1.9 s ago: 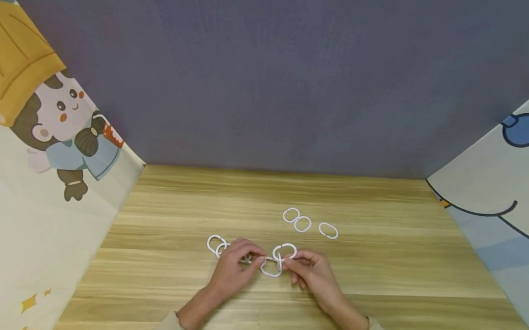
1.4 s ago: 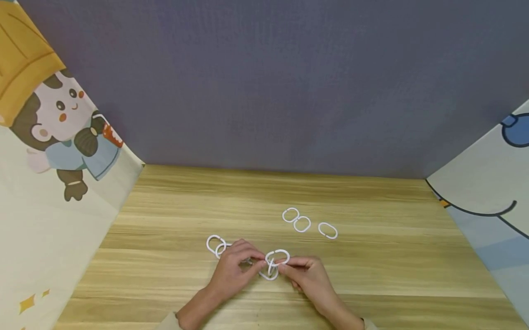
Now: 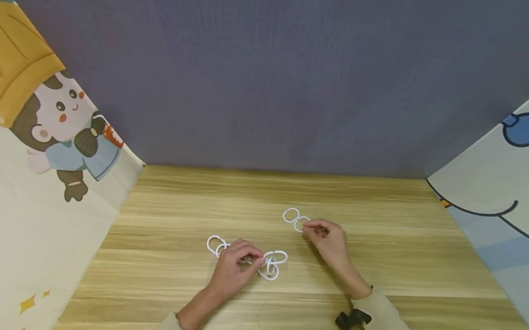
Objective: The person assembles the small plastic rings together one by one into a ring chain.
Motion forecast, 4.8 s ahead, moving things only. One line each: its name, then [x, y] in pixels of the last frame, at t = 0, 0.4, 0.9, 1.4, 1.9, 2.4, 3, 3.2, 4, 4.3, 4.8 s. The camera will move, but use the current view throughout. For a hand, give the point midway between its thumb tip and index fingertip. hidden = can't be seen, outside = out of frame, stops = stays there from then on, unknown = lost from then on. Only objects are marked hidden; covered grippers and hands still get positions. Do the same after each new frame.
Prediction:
white plastic ring: [303, 225] [303, 225] [304, 224] [306, 229] [307, 230] [305, 234] [297, 245] [291, 249] [284, 256] [286, 253] [291, 251]
right hand: [307, 230] [311, 222] [312, 221] [313, 224] [310, 224] [310, 226] [299, 238] [293, 240] [286, 247] [290, 244] [298, 243]

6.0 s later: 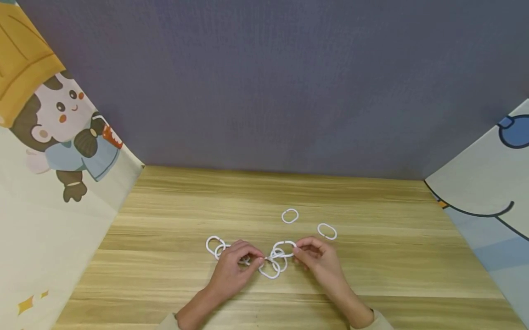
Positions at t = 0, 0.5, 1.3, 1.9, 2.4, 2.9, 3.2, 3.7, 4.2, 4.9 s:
white plastic ring: [284, 248] [277, 253] [272, 257] stops
right hand: [295, 253] [289, 260] [285, 264] [308, 240] [322, 227] [325, 227] [324, 226] [326, 230] [331, 226] [323, 223]

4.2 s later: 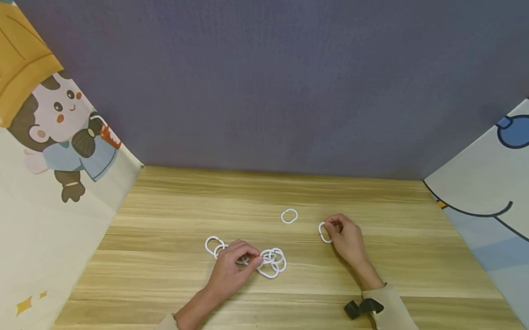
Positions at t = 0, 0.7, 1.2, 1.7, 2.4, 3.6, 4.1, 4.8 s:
white plastic ring: [326, 233] [318, 231] [301, 237] [286, 250] [279, 261] [283, 243] [279, 245] [272, 253]
right hand: [330, 225] [322, 223] [308, 230] [294, 243] [286, 254] [295, 244] [292, 246] [284, 258]

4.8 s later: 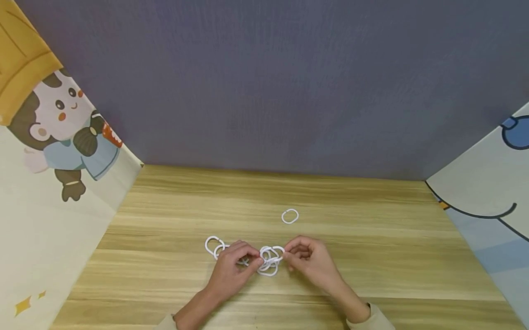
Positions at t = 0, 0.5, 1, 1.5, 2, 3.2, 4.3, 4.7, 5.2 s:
white plastic ring: [290, 216] [290, 216] [290, 216] [290, 216] [290, 216] [296, 229] [294, 234] [288, 242] [282, 251]
right hand: [286, 258] [284, 258] [294, 241] [299, 225] [302, 216] [300, 222] [300, 228] [291, 233] [283, 242]

